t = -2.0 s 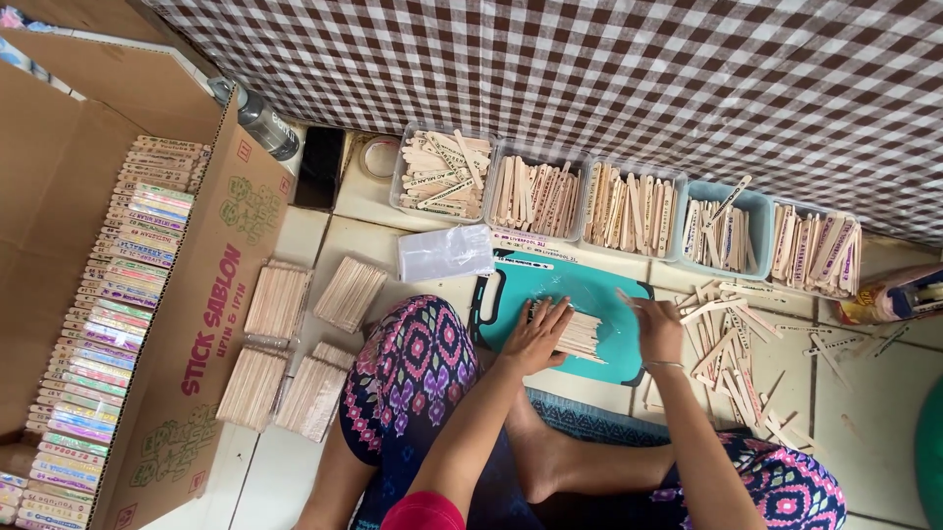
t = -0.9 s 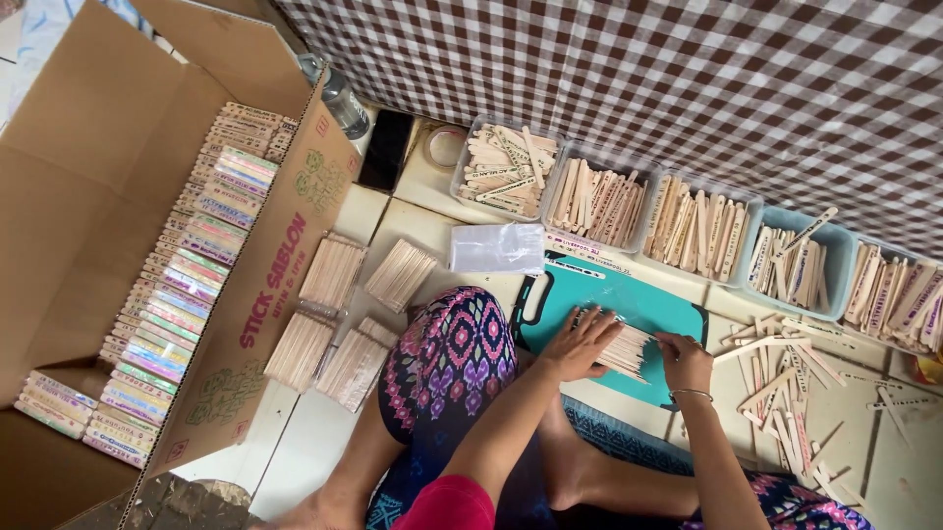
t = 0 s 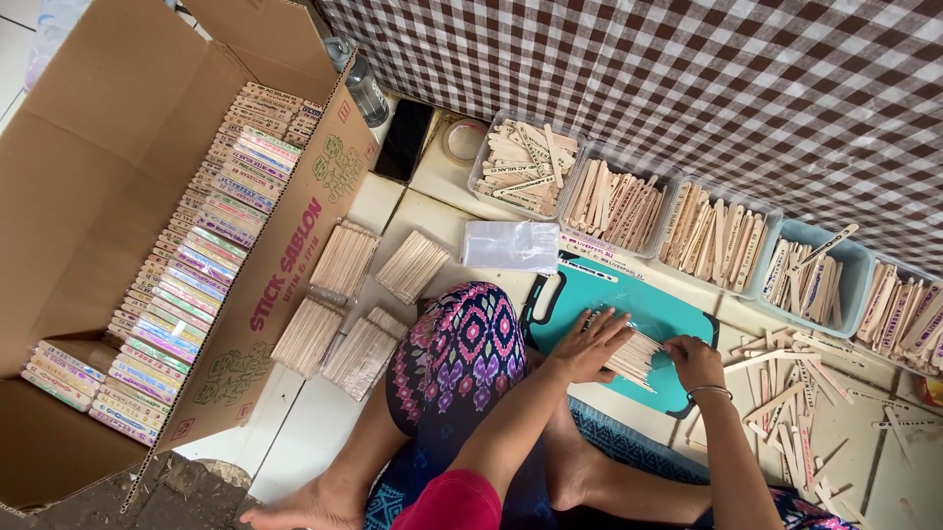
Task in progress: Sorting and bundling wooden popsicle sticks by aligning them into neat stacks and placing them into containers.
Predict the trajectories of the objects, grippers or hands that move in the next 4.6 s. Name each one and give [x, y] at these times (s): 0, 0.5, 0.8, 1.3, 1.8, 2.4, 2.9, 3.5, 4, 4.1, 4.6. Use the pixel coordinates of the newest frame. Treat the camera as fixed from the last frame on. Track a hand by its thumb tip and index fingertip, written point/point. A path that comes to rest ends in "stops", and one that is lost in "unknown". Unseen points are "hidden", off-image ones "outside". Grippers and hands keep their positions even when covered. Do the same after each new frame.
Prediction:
stack of wooden popsicle sticks: [625, 353] [625, 355] [627, 354] [624, 340] [623, 338] [670, 348] [671, 348] [637, 377] [643, 375] [645, 373] [645, 361]
clear plastic bag: [634, 330] [634, 330] [634, 330] [634, 330] [634, 330] [626, 308] [614, 299] [628, 299] [635, 295] [636, 295] [622, 296]
pale wooden popsicle stick: hidden [677, 335] [721, 343] stops
left hand: [613, 373]/[635, 328] [611, 375]/[634, 330] [617, 376]/[636, 329] [604, 362]/[634, 320] [600, 360]/[631, 315] [602, 324]/[603, 288] [608, 334]/[620, 333] [619, 327]/[615, 330] [616, 342]/[624, 342] [608, 334]/[613, 327] [607, 333]/[615, 330]
right hand: [664, 345]/[668, 346] [702, 356]/[707, 355] [748, 366]/[750, 361] [644, 337]/[660, 316] [623, 357]/[635, 317] [660, 373]/[689, 338] [658, 372]/[690, 339] [636, 410]/[651, 362] [638, 401]/[655, 362] [638, 400]/[656, 361] [638, 386]/[655, 349]

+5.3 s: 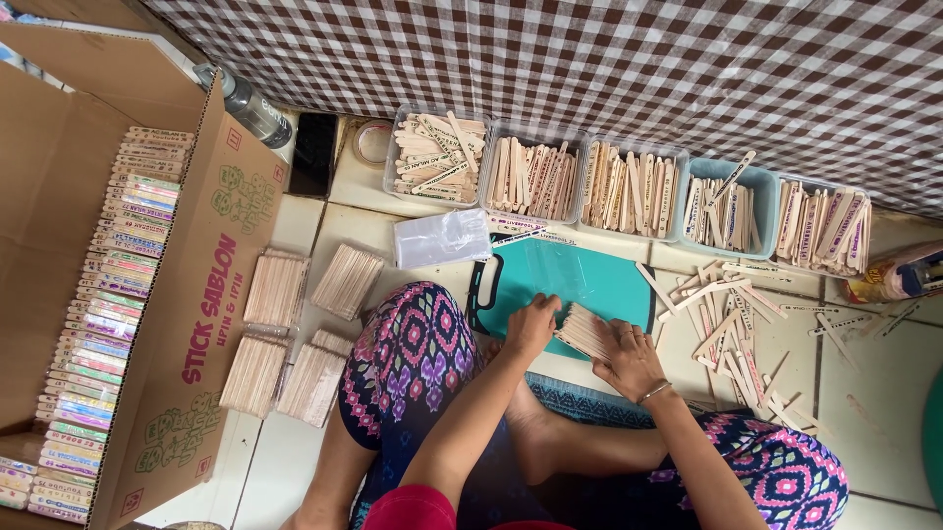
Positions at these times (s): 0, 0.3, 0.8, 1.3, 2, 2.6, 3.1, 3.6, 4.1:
stack of wooden popsicle sticks: [591, 334] [587, 324] [585, 314] [571, 319] [543, 314] [559, 306] stops
clear plastic bag: [557, 272] [546, 272] [539, 273] [533, 302] [539, 314] [555, 304] stops
left hand: [551, 317]/[555, 311] [548, 313]/[555, 310] [551, 320]/[561, 299] [549, 333]/[561, 310] [567, 335]/[577, 308] [563, 330]/[570, 298] [564, 332]/[571, 302] stops
right hand: [593, 361]/[595, 321] [588, 352]/[597, 311] [580, 337]/[596, 299] [577, 347]/[579, 304] [579, 321]/[582, 313] [599, 326]/[593, 307] [585, 330]/[587, 308] [575, 329]/[585, 303] [574, 330]/[587, 302]

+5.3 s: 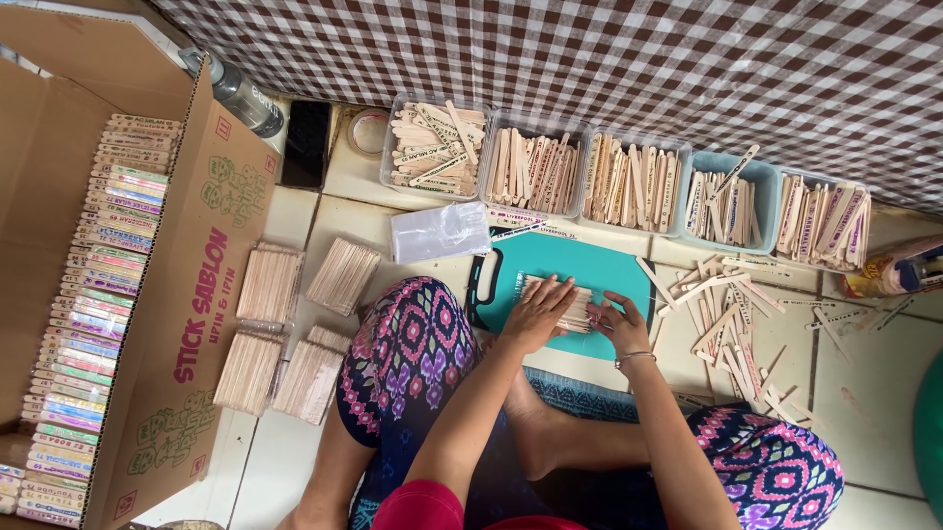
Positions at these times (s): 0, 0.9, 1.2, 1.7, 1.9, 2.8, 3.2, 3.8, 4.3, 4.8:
popsicle stick with dark lettering: [519, 230] [519, 230] [519, 230] [519, 230] [519, 230] [527, 235] [558, 258] [601, 284] [608, 321] [586, 319]
left hand: [565, 331]/[577, 292] [574, 326]/[577, 290] [574, 322]/[580, 289] [574, 336]/[585, 297] [574, 334]/[586, 299] [571, 334]/[584, 302] [572, 334]/[583, 302] [558, 326]/[566, 281] [555, 324]/[558, 277] [556, 325]/[559, 277]
right hand: [604, 301]/[604, 293] [610, 307]/[603, 307] [605, 314]/[598, 313] [600, 306]/[600, 299] [598, 300]/[605, 292] [555, 250]/[544, 231] [559, 260]/[556, 252] [615, 307]/[620, 302] [641, 322]/[636, 319] [615, 319]/[609, 319]

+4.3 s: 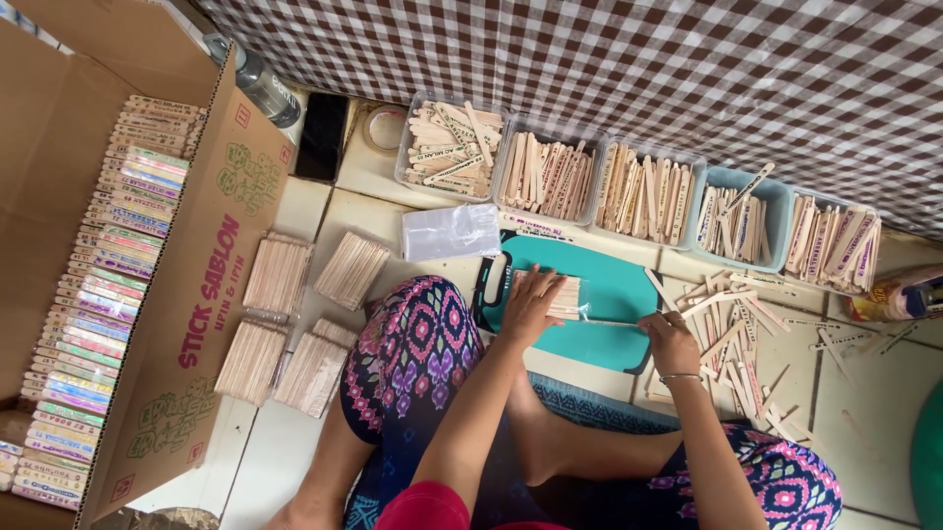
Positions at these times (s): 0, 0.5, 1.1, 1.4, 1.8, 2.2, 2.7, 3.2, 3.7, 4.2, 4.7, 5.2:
stack of wooden popsicle sticks: [547, 294] [548, 295] [550, 298] [551, 301] [552, 300] [554, 301] [560, 312] [559, 312] [556, 308] [565, 293] stops
clear plastic bag: [551, 296] [551, 296] [553, 298] [552, 301] [553, 300] [558, 303] [563, 313] [562, 313] [559, 308] [568, 293] stops
popsicle stick with dark lettering: [613, 324] [592, 321] hidden hidden hidden hidden hidden hidden hidden hidden hidden hidden
popsicle stick with purple lettering: hidden hidden [542, 235] [542, 235] [575, 265] [626, 320] [595, 304] hidden hidden hidden hidden hidden
left hand: [560, 325]/[565, 277] [561, 326]/[567, 278] [578, 320]/[575, 280] [576, 321]/[572, 285] [577, 329]/[570, 281] [568, 331]/[570, 282] [566, 347]/[581, 292] [569, 345]/[585, 294] [571, 342]/[580, 289] [562, 288]/[580, 266] [563, 306]/[570, 285] [562, 310]/[576, 286]
right hand: [645, 327]/[641, 324] [620, 323]/[614, 322] [589, 292]/[586, 286] [556, 262]/[549, 238] [592, 275]/[586, 266] [630, 331]/[629, 318] [606, 308]/[607, 308] [603, 309]/[603, 301] [593, 302]/[609, 293] [603, 298]/[622, 286] [608, 314]/[613, 293] [603, 304]/[616, 285]

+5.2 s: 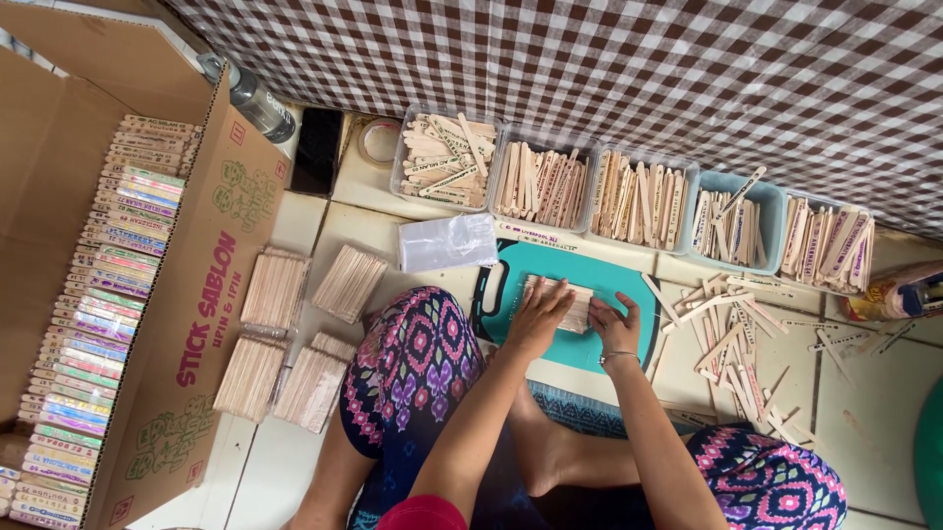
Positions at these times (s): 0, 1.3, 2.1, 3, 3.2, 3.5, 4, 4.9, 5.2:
pale wooden popsicle stick: [660, 299] [697, 305] [607, 337] [593, 341] [608, 340] [600, 340] [597, 338] [592, 335] [588, 335]
right hand: [602, 312]/[614, 292] [687, 326]/[698, 314] [600, 338]/[600, 331] [588, 340]/[583, 336] [624, 349]/[628, 343] [610, 346]/[617, 328] [608, 334]/[617, 319] [587, 338]/[587, 332] [587, 338]/[586, 334]

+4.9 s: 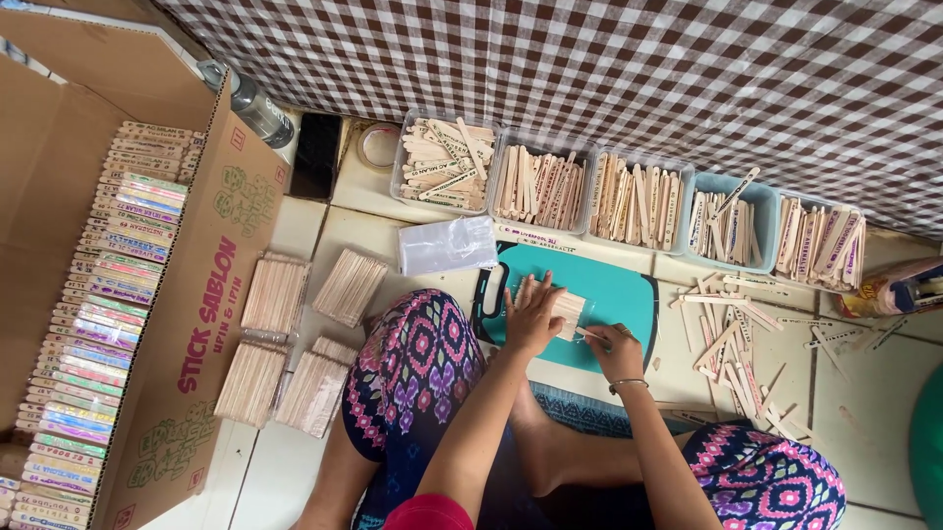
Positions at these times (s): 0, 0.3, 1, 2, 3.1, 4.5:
stack of wooden popsicle sticks: [550, 308] [550, 309] [549, 307] [550, 308] [592, 307] [579, 329]
clear plastic bag: [554, 309] [554, 311] [553, 309] [555, 310] [592, 307] [579, 329]
left hand: [561, 320]/[563, 289] [563, 325]/[564, 289] [558, 330]/[564, 291] [563, 317]/[567, 288] [595, 318]/[579, 283] [582, 336]/[586, 325]
right hand: [587, 337]/[587, 331] [586, 337]/[586, 333] [587, 337]/[584, 335] [613, 349]/[615, 349] [599, 320]/[594, 319] [591, 336]/[594, 330]

